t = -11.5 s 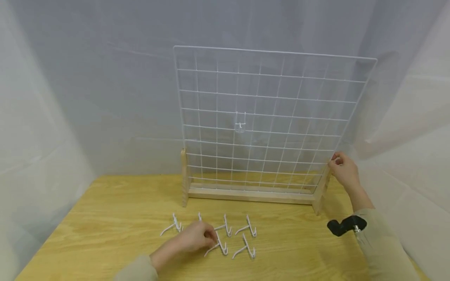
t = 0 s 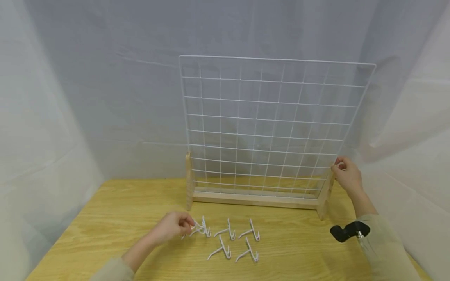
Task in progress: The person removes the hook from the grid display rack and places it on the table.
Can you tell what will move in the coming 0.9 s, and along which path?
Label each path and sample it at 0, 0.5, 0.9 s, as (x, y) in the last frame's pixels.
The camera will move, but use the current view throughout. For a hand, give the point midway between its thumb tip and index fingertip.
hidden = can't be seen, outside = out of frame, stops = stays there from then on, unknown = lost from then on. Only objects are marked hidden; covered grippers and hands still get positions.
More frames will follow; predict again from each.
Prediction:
white metal display hook: (199, 228) (196, 240) (197, 242)
left hand: (188, 226) (188, 239) (189, 241)

